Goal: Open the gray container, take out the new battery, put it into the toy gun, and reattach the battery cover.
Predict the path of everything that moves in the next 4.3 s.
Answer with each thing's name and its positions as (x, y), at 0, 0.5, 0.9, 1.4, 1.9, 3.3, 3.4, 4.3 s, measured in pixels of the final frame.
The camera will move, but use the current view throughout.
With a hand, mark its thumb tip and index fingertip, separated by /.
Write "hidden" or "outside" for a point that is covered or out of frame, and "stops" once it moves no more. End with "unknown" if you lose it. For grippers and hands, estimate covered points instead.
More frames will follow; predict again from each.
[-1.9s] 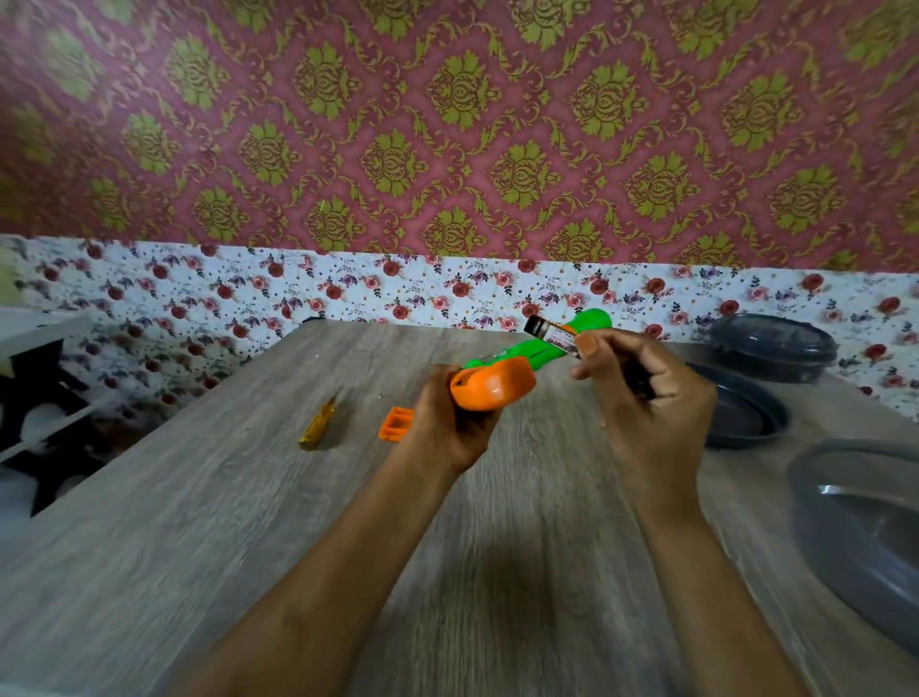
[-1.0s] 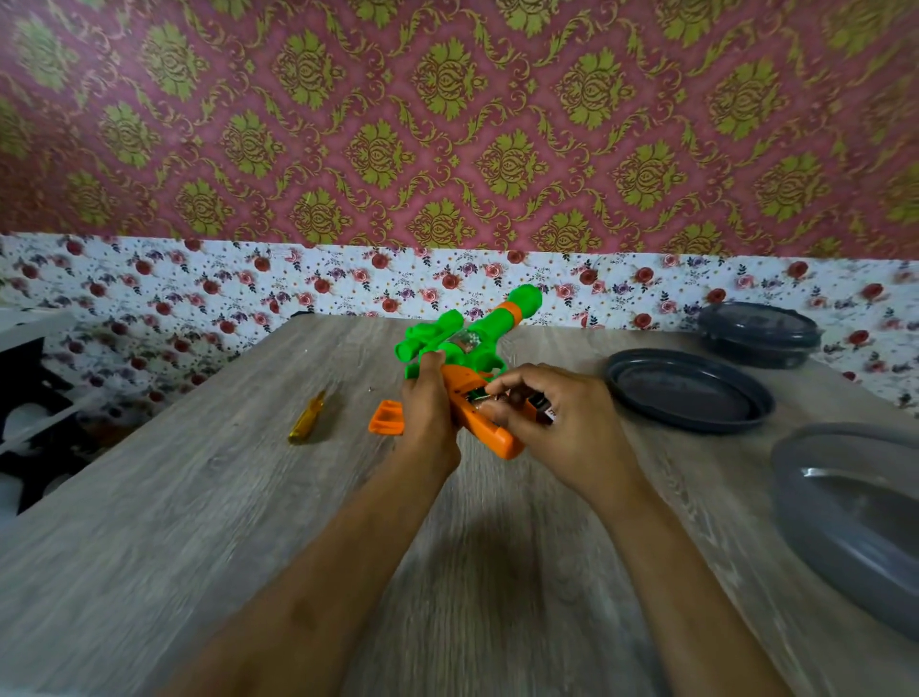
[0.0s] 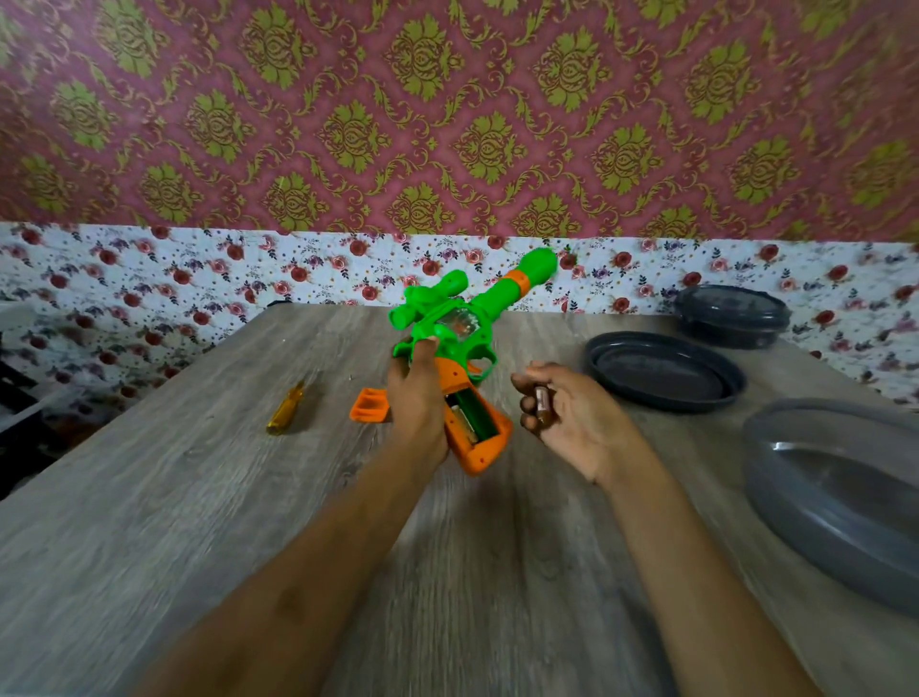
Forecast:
green and orange toy gun: (462, 333) (460, 331) (459, 333) (463, 333) (478, 335) (479, 343) (478, 340) (449, 341)
AA battery: (543, 401) (530, 374) (539, 366) (541, 358) (498, 365) (488, 411) (487, 416) hidden
left hand: (433, 338)/(435, 340) (430, 341)/(431, 344) (431, 343)/(431, 345) (432, 341)/(430, 345) (449, 340)/(451, 341) (451, 352)/(455, 353) (451, 348)/(455, 348) (422, 348)/(426, 355)
right hand: (522, 377)/(531, 373) (521, 392)/(533, 352) (528, 376)/(532, 357) (526, 359)/(546, 349) (501, 363)/(500, 341) (475, 396)/(480, 388) (470, 395)/(473, 385) (445, 414)/(442, 418)

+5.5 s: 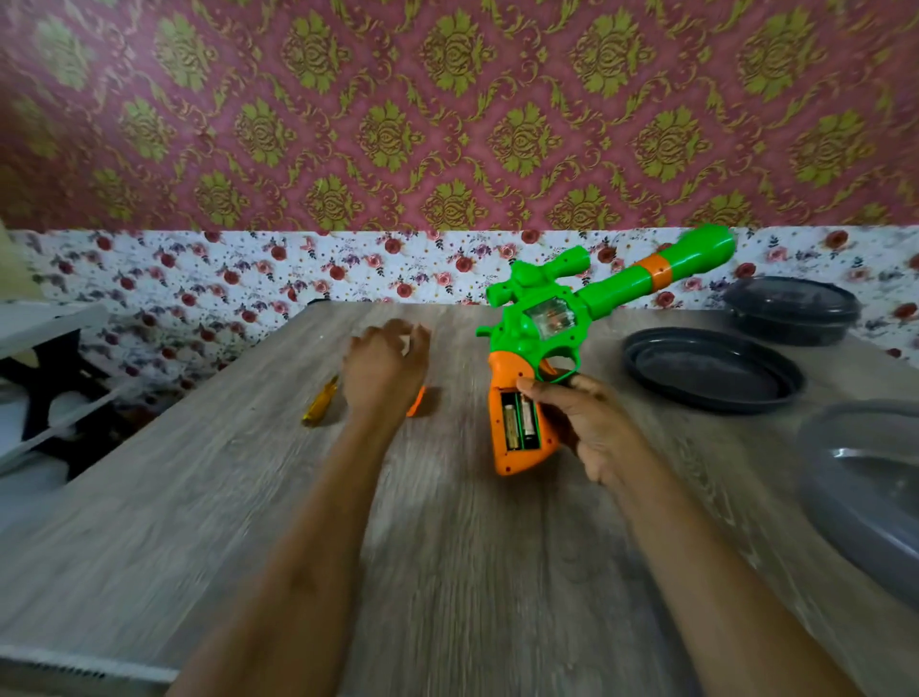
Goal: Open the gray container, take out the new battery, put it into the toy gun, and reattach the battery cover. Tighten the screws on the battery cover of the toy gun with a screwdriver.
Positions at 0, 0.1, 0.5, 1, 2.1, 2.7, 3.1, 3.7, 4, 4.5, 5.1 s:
green and orange toy gun: (550, 323) (551, 324) (553, 324) (556, 319) (587, 344) (594, 345) (589, 345) (581, 345) (571, 334) (577, 344) (567, 347)
AA battery: (511, 425) (512, 427) (515, 425) (511, 427) (529, 448) (530, 445) hidden hidden hidden hidden hidden
AA battery: (528, 420) (529, 422) (532, 420) (529, 422) (548, 444) (545, 443) (542, 441) hidden hidden hidden hidden
orange battery cover: (416, 401) (416, 401) (430, 374) (448, 352) (495, 472) (516, 479) (515, 475) (536, 485) (529, 485) (538, 489) (525, 456)
left hand: (422, 324)/(412, 340) (415, 367)/(398, 364) (416, 376)/(415, 384) (435, 360)/(435, 341) (483, 408)/(489, 382) (499, 424)/(483, 417) (497, 424)/(478, 417) (520, 431)/(497, 426) (522, 433)/(515, 415) (517, 429)/(517, 429) (359, 365)/(370, 365)
right hand: (509, 387)/(516, 375) (513, 387)/(520, 377) (515, 384)/(524, 369) (512, 390)/(519, 375) (536, 405)/(548, 396) (540, 405)/(546, 389) (542, 405)/(547, 392) (538, 407)/(541, 392) (533, 408)/(529, 389) (524, 416)/(518, 408) (517, 411)/(517, 403)

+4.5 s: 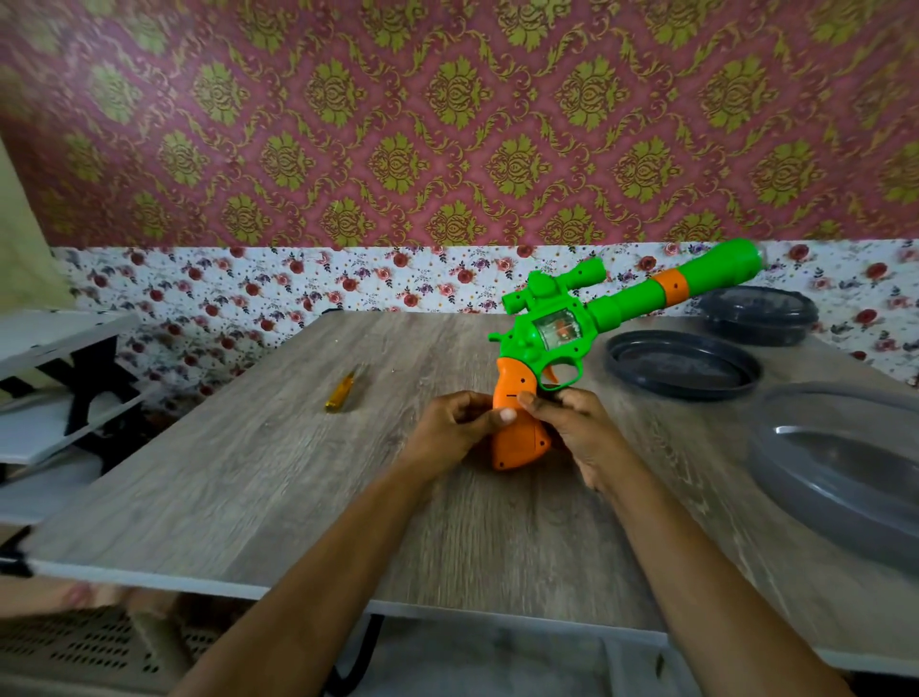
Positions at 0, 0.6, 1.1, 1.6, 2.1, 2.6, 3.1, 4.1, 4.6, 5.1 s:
orange battery cover: (517, 421) (508, 419) (507, 418) (510, 417) (512, 415) (512, 415) (517, 407) (515, 406) (515, 405) (520, 400)
left hand: (509, 405)/(509, 406) (372, 361)/(382, 361) (387, 370)/(387, 366) (412, 382)/(417, 385) (464, 418)/(475, 408) (460, 416)/(474, 408) (485, 391)/(490, 380) (497, 391)/(509, 385) (495, 390)/(510, 382) (496, 391)/(511, 376)
right hand: (515, 396)/(510, 389) (510, 393)/(510, 388) (511, 394)/(512, 388) (513, 394)/(514, 387) (512, 392)/(515, 388) (515, 392)/(517, 386) (516, 388)/(518, 383) (519, 379)/(517, 382) (521, 379)/(520, 378) (528, 372)/(533, 371)

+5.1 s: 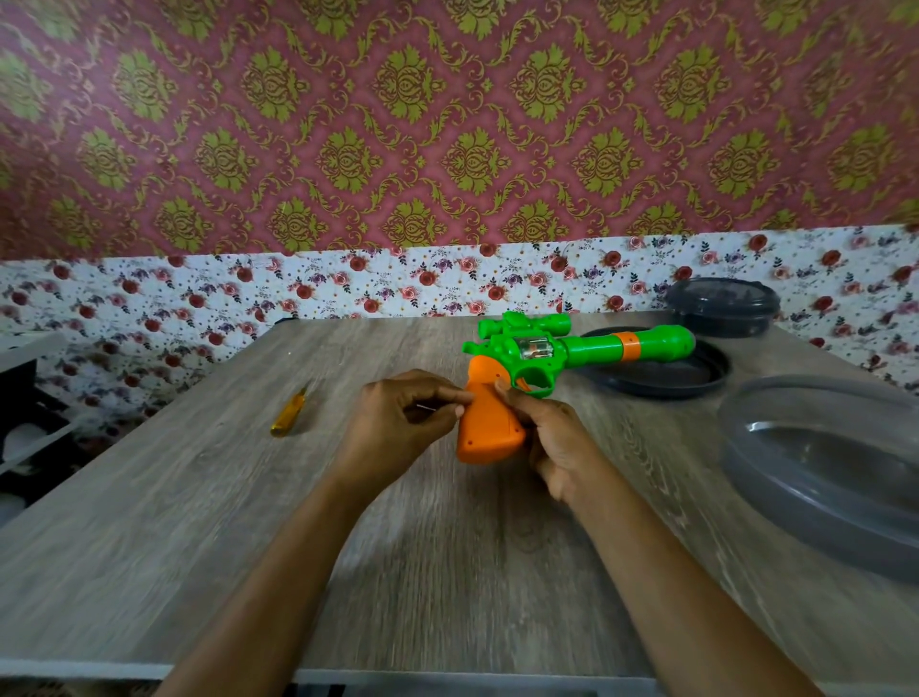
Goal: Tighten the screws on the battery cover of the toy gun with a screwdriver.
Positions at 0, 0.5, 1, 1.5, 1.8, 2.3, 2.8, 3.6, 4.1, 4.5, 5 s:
green and orange toy gun: (534, 354) (535, 354) (513, 357) stops
orange battery cover: (485, 412) (486, 411) (476, 428) (474, 439) stops
yellow screwdriver: (290, 411) (290, 411) (293, 403) (378, 375) (395, 385) (402, 428) (410, 432) (422, 440) stops
tiny metal screw: (465, 405) (466, 403) (459, 425) (455, 438) (461, 436) (462, 439) (461, 440) (457, 450) stops
left hand: (458, 406)/(473, 388) (429, 385)/(446, 373) (302, 428)/(291, 408) (337, 361)/(345, 347) (375, 364)/(372, 340) (386, 412)/(381, 386) (394, 414)/(394, 386) (407, 421)/(401, 401) (401, 415)/(397, 380) (414, 419)/(405, 388) (405, 415)/(401, 376)
right hand: (492, 382)/(498, 380) (494, 383)/(500, 381) (477, 402)/(481, 401) (471, 412)/(469, 408) (480, 410)/(478, 415) (479, 411)/(471, 404) stops

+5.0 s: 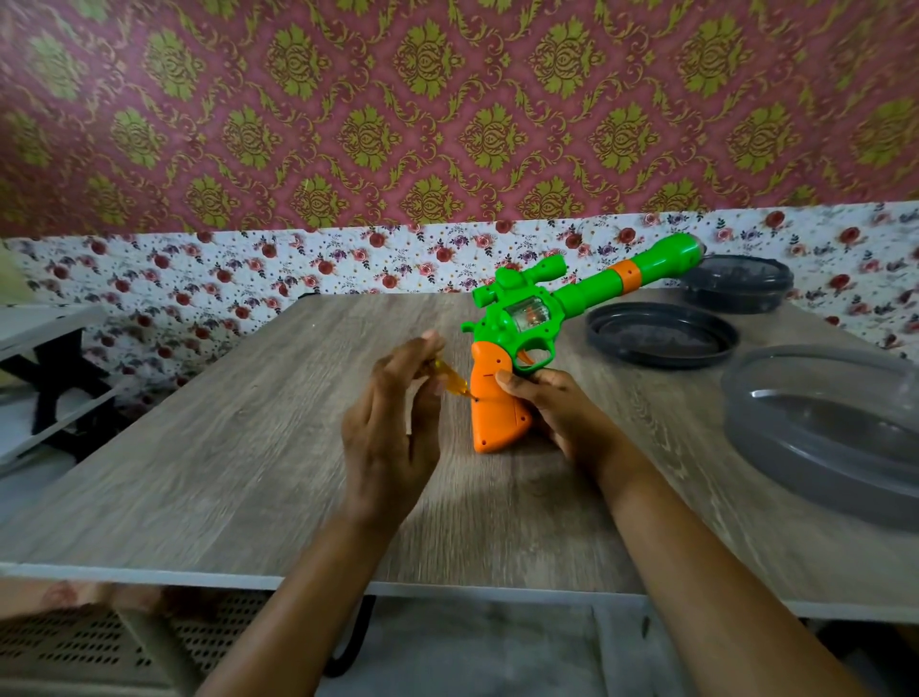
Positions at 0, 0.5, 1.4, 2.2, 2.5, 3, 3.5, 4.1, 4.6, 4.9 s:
left hand: (432, 365)/(428, 330) (426, 366)/(425, 324) (436, 365)/(420, 331) (440, 366)/(429, 333) (424, 367)/(416, 334) (416, 363)/(418, 330) (413, 359)/(413, 309) (438, 360)/(422, 328) (425, 356)/(420, 320) (408, 358)/(408, 317)

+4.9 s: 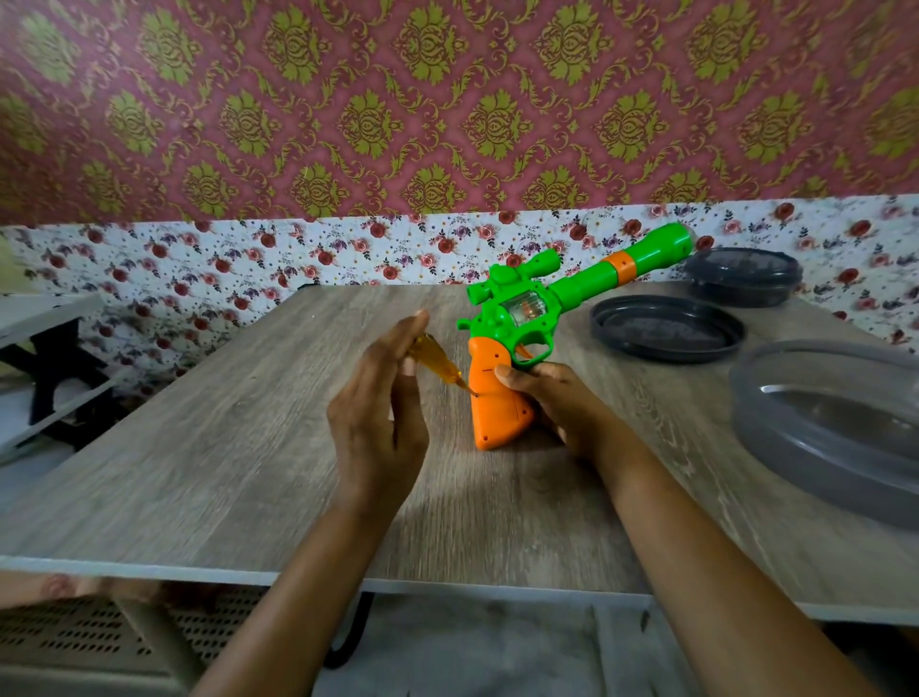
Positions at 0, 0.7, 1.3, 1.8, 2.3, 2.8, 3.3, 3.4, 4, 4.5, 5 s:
left hand: (409, 351)/(409, 308) (432, 350)/(419, 308) (415, 349)/(411, 309) (413, 350)/(407, 307) (427, 356)/(409, 310) (421, 352)/(413, 306) (415, 353)/(413, 305) (416, 355)/(419, 307) (430, 351)/(426, 311) (430, 356)/(432, 323) (433, 358)/(435, 330)

